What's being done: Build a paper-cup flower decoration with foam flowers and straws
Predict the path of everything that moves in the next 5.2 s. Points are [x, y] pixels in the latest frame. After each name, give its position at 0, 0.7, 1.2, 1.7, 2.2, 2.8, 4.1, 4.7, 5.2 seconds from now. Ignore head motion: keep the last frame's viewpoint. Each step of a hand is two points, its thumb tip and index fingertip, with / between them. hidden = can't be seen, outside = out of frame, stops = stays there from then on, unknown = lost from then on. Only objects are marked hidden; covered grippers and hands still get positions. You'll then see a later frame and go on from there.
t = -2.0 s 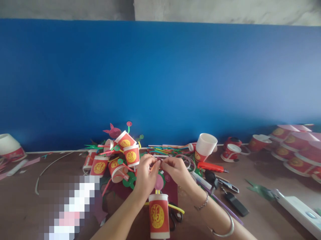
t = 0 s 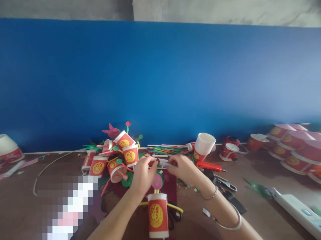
red paper-cup figure with pink foam head and yellow straw arms: [158, 215] [158, 215] [159, 214] [160, 214] [162, 214] [165, 215] [158, 214] [156, 209] [156, 209]
left hand: [156, 161]/[157, 164] [156, 166]/[157, 169] [152, 176]/[155, 167] [156, 175]/[156, 166] [156, 176]/[156, 166] [159, 176]/[158, 168] [156, 174]/[155, 174] [158, 174]/[161, 159] [164, 170]/[164, 164]
right hand: [169, 167]/[171, 169] [161, 167]/[159, 168] [163, 168]/[163, 169] [162, 169]/[163, 168] [162, 168]/[163, 168] [163, 175]/[161, 166] [167, 175]/[164, 175] [165, 171]/[164, 167] [176, 162]/[174, 164]

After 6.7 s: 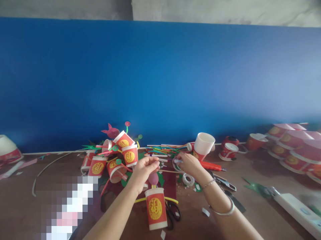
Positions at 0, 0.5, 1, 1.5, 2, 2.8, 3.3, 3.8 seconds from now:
thin white tape roll: [179, 163] [179, 164] [180, 161] [182, 149] [163, 158] [162, 159] stops
left hand: [161, 162]/[159, 159] [159, 159]/[157, 159] [157, 159]/[156, 159] [152, 161]/[155, 162] [158, 165]/[163, 156] [161, 166]/[163, 160] [160, 166]/[162, 167] [158, 164]/[160, 165]
right hand: [180, 162]/[177, 160] [183, 163]/[179, 161] [182, 167]/[178, 165] [180, 155]/[179, 156] [164, 160]/[167, 164] [163, 163]/[163, 167] stops

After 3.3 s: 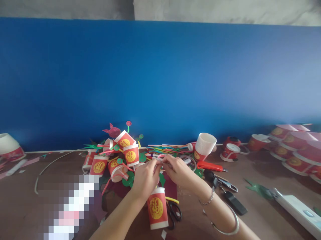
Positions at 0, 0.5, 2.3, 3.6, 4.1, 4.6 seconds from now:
thin white tape roll: [162, 160] [161, 159] [187, 160] stops
left hand: [161, 166]/[163, 167] [159, 164]/[161, 165] [146, 150]/[153, 150] [155, 153]/[166, 160] [160, 156]/[164, 159] [162, 164]/[162, 166]
right hand: [165, 163]/[163, 167] [163, 164]/[163, 167] [162, 163]/[162, 166] [159, 171]/[158, 173] [160, 163]/[161, 168] [163, 159]/[166, 165]

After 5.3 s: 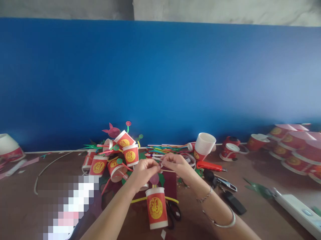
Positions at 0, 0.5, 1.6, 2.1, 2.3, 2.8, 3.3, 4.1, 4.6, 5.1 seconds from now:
left hand: [161, 167]/[160, 171] [159, 163]/[159, 167] [156, 163]/[156, 167] [153, 164]/[154, 167] [153, 163]/[154, 166] [153, 164]/[154, 166] [152, 163]/[155, 165] [151, 161]/[153, 164] [152, 162]/[156, 164] [163, 174]/[163, 173]
right hand: [162, 161]/[164, 166] [161, 162]/[158, 164] [177, 155]/[173, 158] [188, 160]/[184, 162] [187, 165]/[184, 163] [190, 163]/[181, 161] [184, 162]/[180, 161] [177, 154]/[177, 154] [162, 155]/[166, 165] [166, 156]/[168, 160]

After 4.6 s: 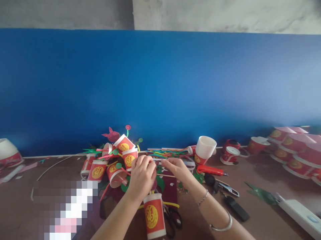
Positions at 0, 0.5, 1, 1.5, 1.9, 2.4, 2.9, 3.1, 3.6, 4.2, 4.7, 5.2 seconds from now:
red paper-cup figure with pink foam head and yellow straw arms: [154, 215] [154, 215] [156, 219] [159, 215] [159, 215] [159, 216] [159, 216] [159, 216] [159, 216] [165, 206] [170, 164] [154, 168]
left hand: [152, 166]/[156, 168] [163, 178]/[163, 177] [169, 201]/[170, 205] [163, 190]/[165, 192] [163, 189]/[165, 192] [164, 189]/[165, 191] [165, 191]/[166, 191] [165, 191]/[166, 190] [165, 191]/[166, 190] [167, 180]/[165, 177] [143, 158]/[143, 158] [159, 161]/[153, 157]
right hand: [162, 159]/[166, 170] [166, 161]/[168, 165] [168, 165]/[168, 163] [171, 176]/[170, 176] [168, 178]/[167, 179] [167, 180]/[167, 178] [168, 183]/[164, 174] [168, 183]/[163, 174] [167, 181]/[164, 173] [168, 174]/[171, 177] [182, 147]/[183, 152] [173, 152]/[175, 159]

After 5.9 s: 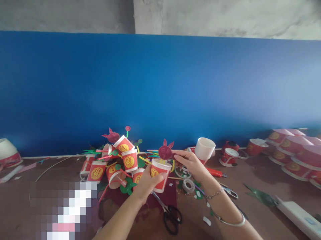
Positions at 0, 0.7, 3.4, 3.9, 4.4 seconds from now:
red paper-cup figure with pink foam head and yellow straw arms: [160, 175] [162, 178] [161, 187] stops
right hand: [174, 155]/[168, 152] [172, 157]/[173, 160] [164, 162]/[168, 167] [163, 163]/[168, 168] [163, 164]/[166, 170]

